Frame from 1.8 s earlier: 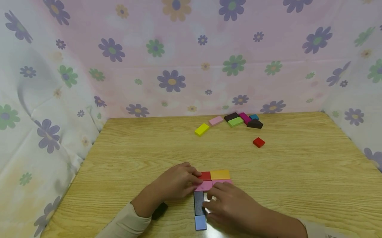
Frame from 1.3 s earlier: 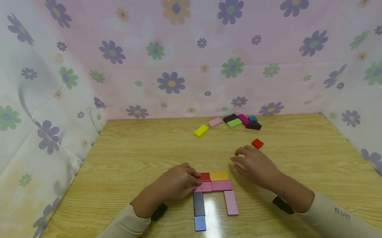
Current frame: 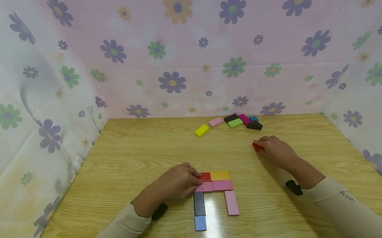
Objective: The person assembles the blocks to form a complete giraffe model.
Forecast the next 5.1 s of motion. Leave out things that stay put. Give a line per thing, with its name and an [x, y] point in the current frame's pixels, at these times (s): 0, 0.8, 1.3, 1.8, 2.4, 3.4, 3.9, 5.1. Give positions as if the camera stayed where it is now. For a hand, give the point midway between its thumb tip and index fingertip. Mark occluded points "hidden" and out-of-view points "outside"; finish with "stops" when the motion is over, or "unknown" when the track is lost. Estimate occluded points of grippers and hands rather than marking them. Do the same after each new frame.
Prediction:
small red square block: [257, 146] [242, 176] [238, 210] [236, 221] stops
lime green rectangular block: [235, 122] [235, 122] [235, 122] [235, 122] [235, 122] [235, 122] [235, 122] [233, 130]
right hand: [261, 149] [244, 179] [236, 214] [234, 223] [234, 228] [239, 168] [238, 139] [236, 135]

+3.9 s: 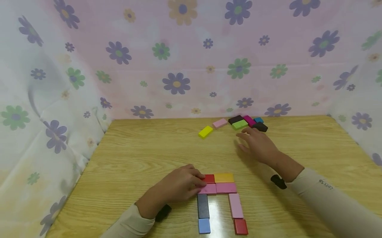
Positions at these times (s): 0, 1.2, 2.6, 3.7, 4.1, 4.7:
lime green rectangular block: [240, 124] [237, 131] [239, 173] stops
right hand: [242, 141] [240, 136] [245, 181] [244, 161] [241, 132] [236, 124]

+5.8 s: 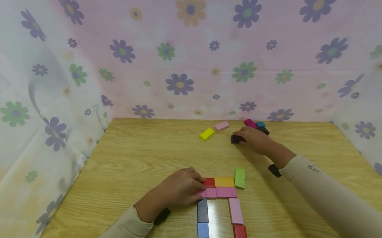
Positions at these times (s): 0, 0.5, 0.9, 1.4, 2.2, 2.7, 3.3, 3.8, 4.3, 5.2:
dark brown rectangular block: [237, 139] [242, 160] stops
magenta rectangular block: [250, 123] [250, 123] [250, 123] [250, 123] [250, 123] [248, 124] [245, 125] [244, 125] [250, 142] [243, 146]
right hand: [241, 140] [248, 159] [246, 164] [246, 164] [253, 129] [252, 126] [249, 126] [247, 126] [251, 143] [247, 147]

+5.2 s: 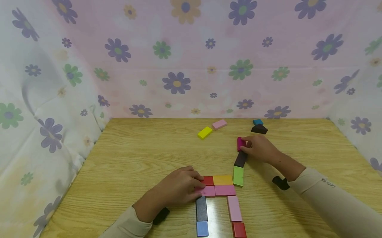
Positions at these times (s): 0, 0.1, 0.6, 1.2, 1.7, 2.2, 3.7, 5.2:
light pink rectangular block: [219, 124] [219, 124] [219, 124] [219, 124] [219, 124] [216, 126] [241, 130] [243, 132]
right hand: [245, 145] [244, 145] [247, 145] [245, 144] [227, 128] [221, 127] [244, 128] [262, 119]

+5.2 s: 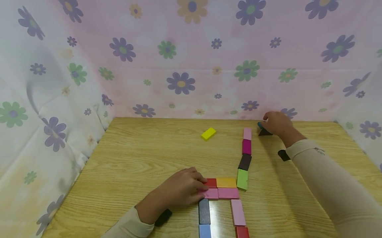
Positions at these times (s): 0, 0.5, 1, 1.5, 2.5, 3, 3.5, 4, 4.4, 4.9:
small teal square block: [260, 124] [260, 123] [255, 123] [249, 124] stops
right hand: [267, 121] [265, 124] [258, 123] [253, 124] [254, 123] [269, 128] [267, 131] [264, 127] [262, 125] [238, 182]

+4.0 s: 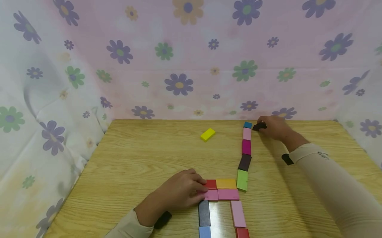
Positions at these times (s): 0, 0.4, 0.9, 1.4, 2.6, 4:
bright yellow rectangular block: [208, 134] [208, 134] [208, 134] [208, 134] [212, 133] [191, 157]
left hand: [210, 195] [210, 195] [210, 196] [213, 195] [217, 133] [196, 160]
right hand: [263, 127] [261, 125] [238, 183] [233, 202] stops

